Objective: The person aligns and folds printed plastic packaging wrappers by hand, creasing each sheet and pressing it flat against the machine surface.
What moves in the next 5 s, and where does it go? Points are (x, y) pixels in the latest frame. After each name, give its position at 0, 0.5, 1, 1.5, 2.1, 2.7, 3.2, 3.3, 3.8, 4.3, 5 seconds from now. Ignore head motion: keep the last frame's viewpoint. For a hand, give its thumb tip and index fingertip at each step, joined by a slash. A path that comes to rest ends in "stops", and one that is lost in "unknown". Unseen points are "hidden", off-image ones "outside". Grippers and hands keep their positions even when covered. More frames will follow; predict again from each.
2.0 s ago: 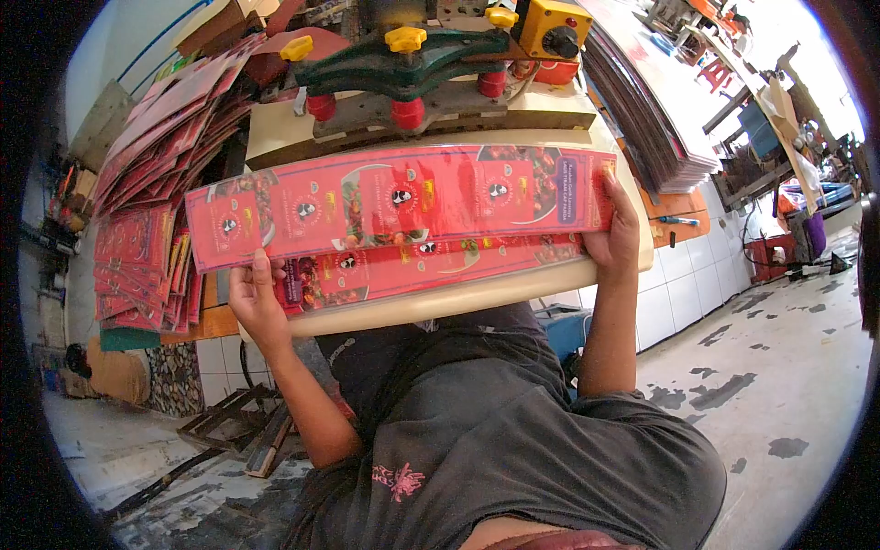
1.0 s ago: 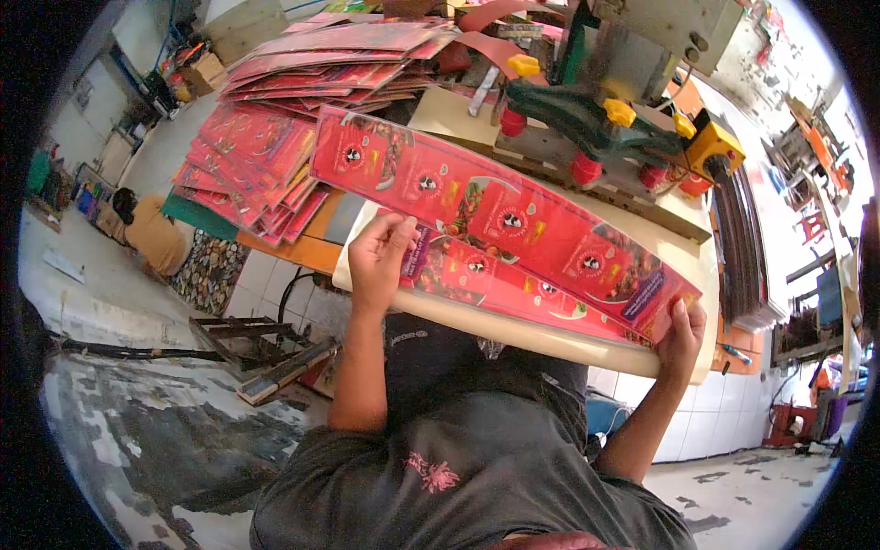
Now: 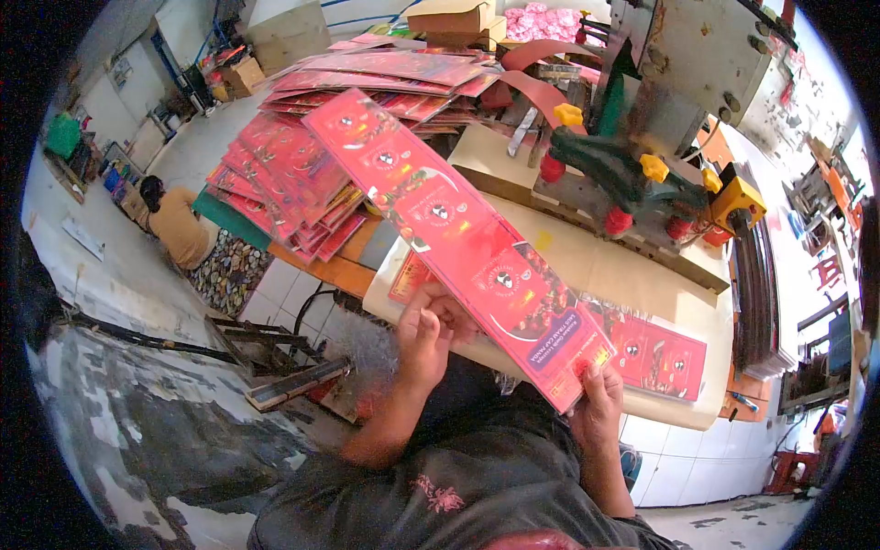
long red printed plastic wrapper: (447, 227) (384, 157) (380, 75) (379, 76) (371, 68) stops
long red printed plastic wrapper: (612, 337) (612, 337) (612, 337) (612, 337) (612, 337) (584, 329) (591, 331) (591, 331) (588, 331) (595, 335) (615, 317)
left hand: (424, 311)/(451, 288) (412, 221)/(391, 186) (392, 84)/(392, 107) (431, 91)/(428, 85) (424, 124)/(424, 110) (429, 271)/(409, 258) (428, 269)/(413, 260) (421, 269)/(409, 260) (405, 262)/(399, 250) (394, 263)/(386, 248) (413, 240)/(415, 221)
right hand: (597, 364)/(579, 366) (549, 391)/(529, 383) (543, 397)/(527, 391) (527, 404)/(509, 398) (604, 390)/(588, 380) (714, 369)/(712, 370) (713, 370)/(709, 374) (713, 369)/(710, 373) (712, 371)/(706, 373) (719, 377)/(709, 379) (731, 363)/(725, 354)

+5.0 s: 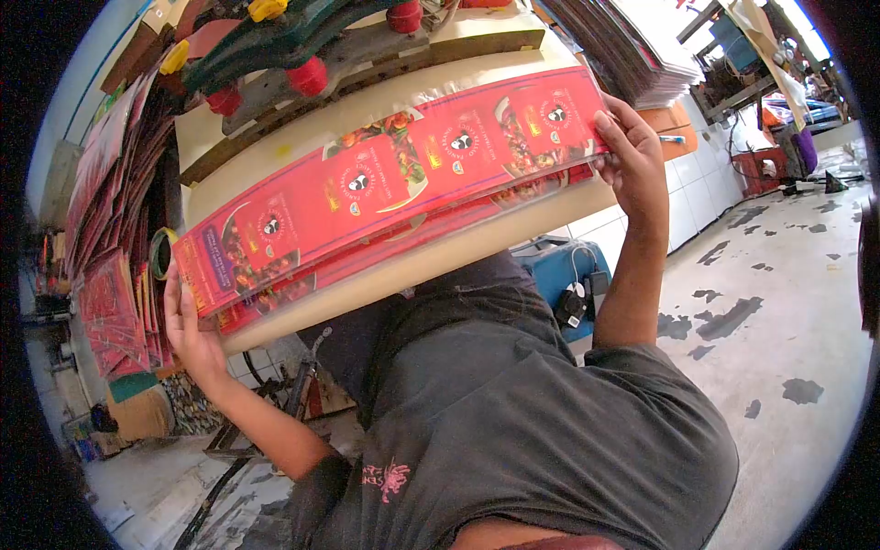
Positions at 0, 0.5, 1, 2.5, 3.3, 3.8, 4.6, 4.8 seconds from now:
long red printed plastic wrapper: (369, 183) (361, 166) (363, 162) (362, 159) (381, 141) (381, 144) (368, 151) (368, 150)
left hand: (180, 290)/(176, 267) (188, 298)/(180, 279) (188, 298)/(185, 283) (184, 303)/(181, 286) (159, 298)/(175, 298) (157, 301)/(176, 312) (146, 324)/(160, 329) (145, 319)/(163, 328)
right hand: (603, 112)/(588, 105) (607, 117)/(596, 128) (621, 117)/(607, 125) (636, 116)/(625, 125) (617, 150)/(627, 117) (623, 146)/(628, 118) (607, 153)/(617, 119) (601, 153)/(615, 120)

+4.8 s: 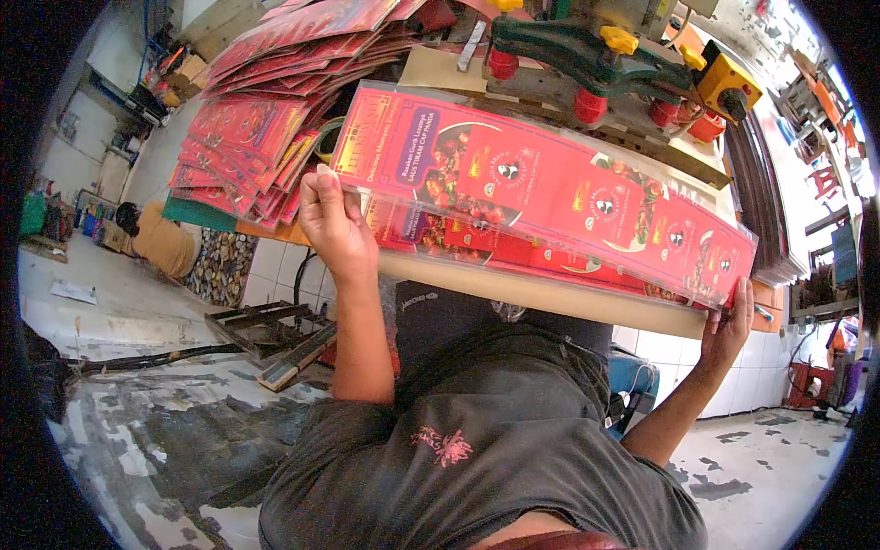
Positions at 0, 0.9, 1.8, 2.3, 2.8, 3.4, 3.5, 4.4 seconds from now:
long red printed plastic wrapper: (567, 190) (585, 208) (580, 212) (585, 176) (584, 168) stops
left hand: (325, 171)/(335, 193) (328, 174)/(332, 183) (360, 167)/(354, 148) (404, 137)/(401, 121) (405, 135)/(401, 126) (414, 137)/(408, 134) (412, 137)/(408, 133) (407, 133)/(403, 127)
right hand: (718, 297)/(739, 277) (748, 283)/(742, 272) (737, 263)/(727, 263) (715, 219)/(714, 209) (712, 208)/(709, 199) (715, 210)/(713, 203) (719, 207)/(713, 198) (714, 205)/(711, 195)

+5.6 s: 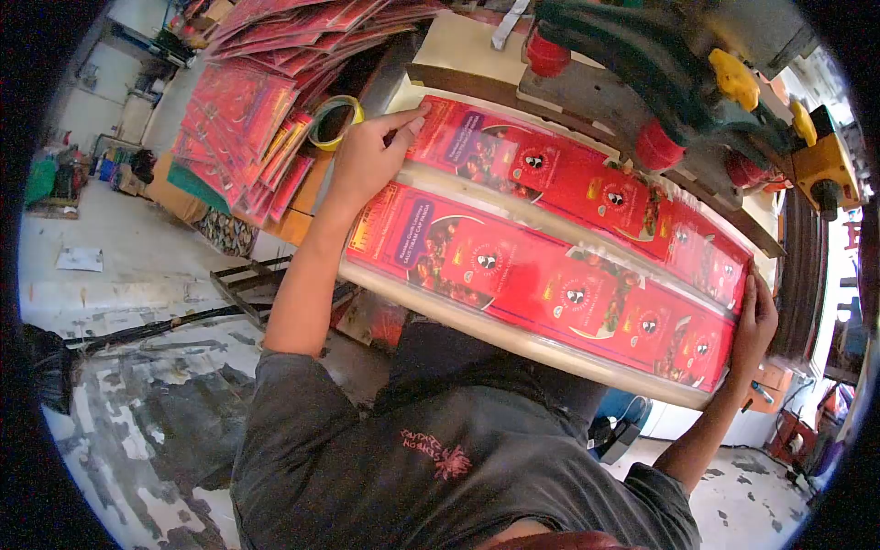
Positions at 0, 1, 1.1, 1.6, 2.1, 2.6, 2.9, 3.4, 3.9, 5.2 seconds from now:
long red printed plastic wrapper: (594, 190) (625, 201) (626, 204) (617, 204) (604, 193) (622, 205) (627, 206) (629, 209) (613, 202) (630, 209)
left hand: (419, 123)/(420, 110) (420, 121)/(419, 109) (422, 124)/(421, 109) (427, 124)/(417, 113) (419, 122)/(418, 110) (422, 124)/(421, 109) (421, 124)/(416, 113) (412, 171)/(412, 143) (408, 171)/(408, 147) (419, 166)/(416, 143)
right hand: (751, 281)/(751, 266) (755, 285)/(756, 273) (755, 285)/(757, 272) (755, 281)/(755, 270) (755, 279)/(756, 267) (757, 285)/(758, 275) (756, 288)/(757, 279) (745, 324)/(749, 308) stops

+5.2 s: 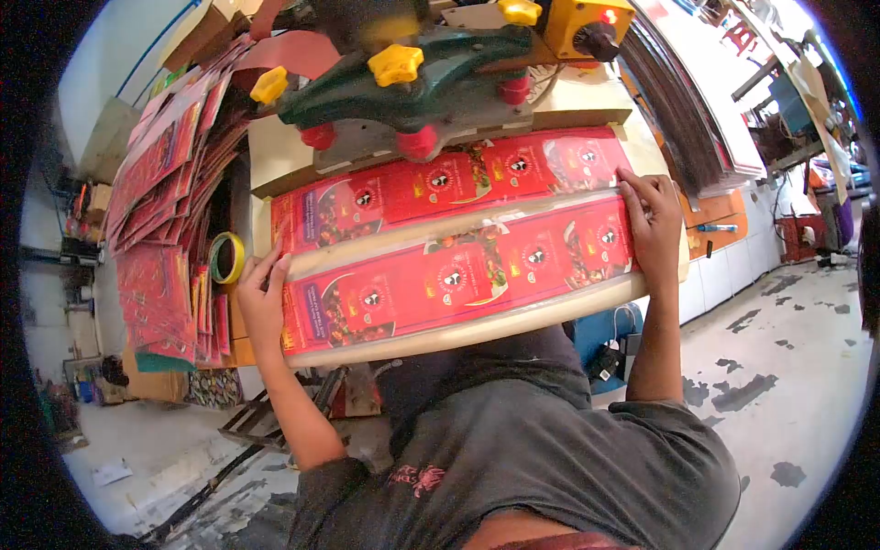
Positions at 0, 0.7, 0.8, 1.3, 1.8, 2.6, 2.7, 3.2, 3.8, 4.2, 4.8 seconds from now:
long red printed plastic wrapper: (439, 184) (444, 183) (443, 184) (438, 181) (438, 182) (431, 186) (432, 186) (433, 187) (463, 237) (484, 298) (479, 360)
left hand: (286, 259)/(277, 243) (284, 261)/(275, 244) (283, 263)/(275, 244) (281, 233)/(273, 217) (279, 218)/(274, 209) (273, 218)/(267, 203) (273, 219)/(266, 205) (264, 227)/(252, 209) (229, 295)/(206, 268) (215, 327)/(207, 319) (505, 253)/(515, 228)
right hand: (629, 189)/(626, 172) (629, 190)/(626, 174) (629, 189)/(627, 175) (614, 147)/(610, 133) (611, 141)/(609, 135) (621, 138)/(618, 126) (619, 139)/(616, 126) (629, 140)/(629, 120) (664, 173)/(660, 143) (639, 226)/(613, 215) (580, 278)/(551, 273)

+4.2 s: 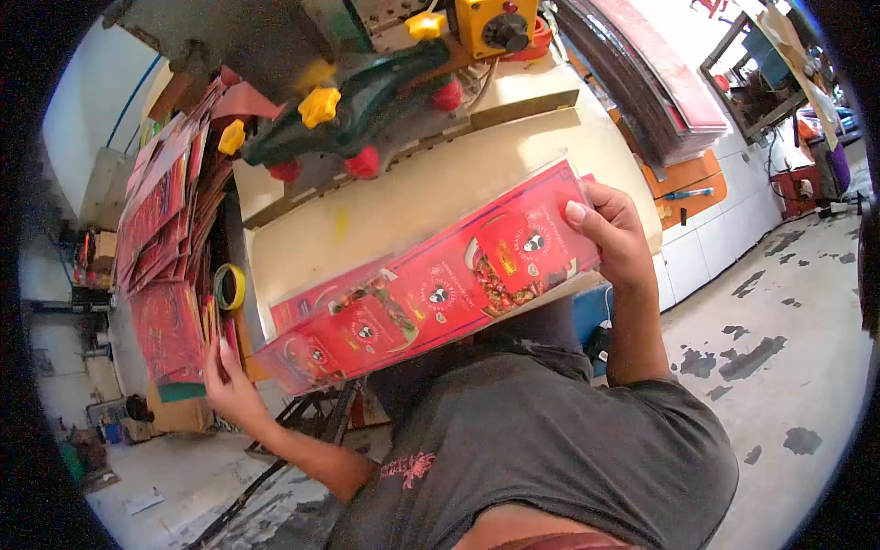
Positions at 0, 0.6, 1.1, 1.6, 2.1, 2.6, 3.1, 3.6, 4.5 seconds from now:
long red printed plastic wrapper: (433, 293) (425, 347) (421, 335) (418, 339) (406, 348) (405, 342) (423, 328) (549, 304) (583, 240)
left hand: (222, 345)/(215, 340) (429, 251)/(435, 229) (422, 243)/(425, 227) (423, 239)/(411, 234) (399, 246)/(384, 244) (391, 247)/(375, 240) (274, 273)/(291, 270) (180, 392)/(192, 402) (216, 391)/(221, 383)
right hand: (572, 206)/(549, 199) (502, 264)/(483, 263) (487, 259)/(473, 250) (469, 258)/(462, 249) (445, 268)/(449, 264) (443, 267)/(452, 265) (527, 230)/(518, 229) (751, 170)/(729, 155) (770, 174)/(753, 157)

